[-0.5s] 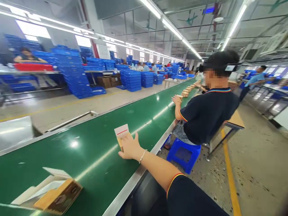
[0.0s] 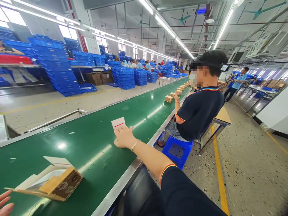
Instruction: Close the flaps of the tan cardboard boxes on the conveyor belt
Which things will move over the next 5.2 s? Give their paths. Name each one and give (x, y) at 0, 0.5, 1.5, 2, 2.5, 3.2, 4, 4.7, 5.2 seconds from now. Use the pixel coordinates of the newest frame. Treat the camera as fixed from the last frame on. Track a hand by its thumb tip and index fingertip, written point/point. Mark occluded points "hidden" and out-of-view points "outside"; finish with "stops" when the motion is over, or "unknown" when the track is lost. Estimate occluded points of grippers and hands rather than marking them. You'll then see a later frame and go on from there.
tan cardboard box: (120, 130) (120, 115) (120, 115) (120, 115) (120, 115) (120, 115) (120, 115) (120, 115) hidden
tan cardboard box: (59, 183) (74, 165) (108, 148) (140, 117) stops
tan cardboard box: hidden hidden hidden hidden (31, 181) (64, 162) (63, 153) stops
tan cardboard box: hidden hidden hidden hidden hidden hidden (2, 208) (38, 185) (51, 172)
right hand: (114, 142)/(115, 133) (95, 176)/(89, 159) (109, 145)/(110, 140) (123, 138)/(128, 131) (60, 178)/(55, 178) (86, 148)/(92, 142) (3, 213)/(9, 215) (59, 161)/(68, 153) outside

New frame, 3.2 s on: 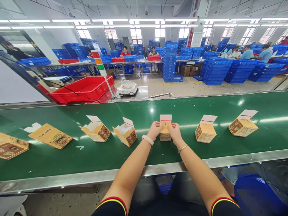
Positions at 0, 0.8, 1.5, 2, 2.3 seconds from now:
tan cardboard box: (166, 131) (178, 129) stops
tan cardboard box: (126, 134) (141, 132) (151, 132) (159, 131) (159, 131)
tan cardboard box: (98, 131) (98, 131) (98, 131) (124, 128) (131, 127)
right hand: (168, 127)/(172, 125) (139, 133)/(139, 136) (157, 125)/(161, 123) (127, 134)/(127, 124) (133, 127)/(135, 124)

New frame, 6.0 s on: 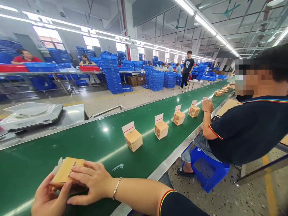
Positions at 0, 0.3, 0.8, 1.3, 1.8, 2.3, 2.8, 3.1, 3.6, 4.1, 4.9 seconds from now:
tan cardboard box: (70, 174) (82, 162) (82, 164) (91, 164) (104, 151) (116, 148) (119, 146) (119, 142) (123, 138) stops
tan cardboard box: hidden hidden hidden hidden hidden hidden hidden hidden (104, 159) (109, 155) (123, 149)
right hand: (62, 203)/(68, 179) (86, 172)/(91, 157) (100, 157)/(97, 152) (96, 165)/(93, 154) (109, 143)/(110, 147) (120, 141)/(121, 135) (128, 130)/(130, 127) (130, 133)/(132, 129) (98, 169)/(99, 153) (112, 145)/(109, 137) (130, 142)/(133, 137)

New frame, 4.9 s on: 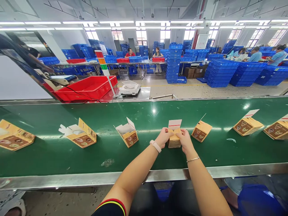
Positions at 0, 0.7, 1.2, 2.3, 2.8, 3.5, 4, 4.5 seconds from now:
tan cardboard box: (175, 137) (228, 133) stops
tan cardboard box: (128, 134) (128, 134) (149, 132) (164, 134) (173, 135) (182, 131) stops
tan cardboard box: (82, 136) (82, 136) (82, 136) (82, 136) (82, 136) (82, 136) (144, 133) (150, 133)
left hand: (175, 134)/(169, 131) (158, 133)/(151, 130) (147, 131)/(146, 127) (165, 131)/(165, 131) (172, 131)/(171, 127) (123, 127)/(115, 125) (142, 129)/(140, 133) (150, 128)/(147, 126)
right hand: (176, 133)/(179, 130) (173, 145)/(180, 138) (144, 135)/(144, 132) (163, 133)/(162, 130) (174, 129)/(178, 129) (171, 140)/(179, 131) (147, 131)/(148, 135) (156, 129)/(162, 126)

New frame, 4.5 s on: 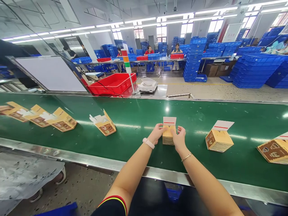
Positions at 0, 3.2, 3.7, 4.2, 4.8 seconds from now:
tan cardboard box: (169, 134) (274, 140) stops
tan cardboard box: (104, 125) (104, 125) (104, 125) (165, 135) (177, 132)
right hand: (172, 130)/(178, 128) (148, 153)/(154, 154) (156, 153)/(159, 152) (175, 147)/(174, 137) (178, 136)/(175, 137)

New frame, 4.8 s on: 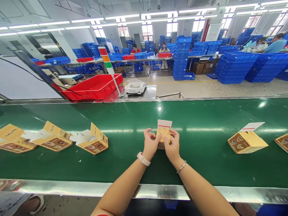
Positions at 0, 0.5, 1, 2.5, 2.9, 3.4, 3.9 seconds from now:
tan cardboard box: (164, 134) (167, 134) (202, 137) stops
tan cardboard box: (94, 142) (94, 142) (94, 142) (158, 131) (163, 133) (169, 135) (178, 133)
left hand: (160, 135)/(151, 130) (165, 134)/(161, 131) unknown
right hand: (165, 137)/(163, 138) (169, 133)/(173, 129) (166, 148)/(173, 144) (160, 138)/(161, 128) (164, 133)/(163, 134) (171, 130)/(174, 126) (165, 144)/(172, 138)

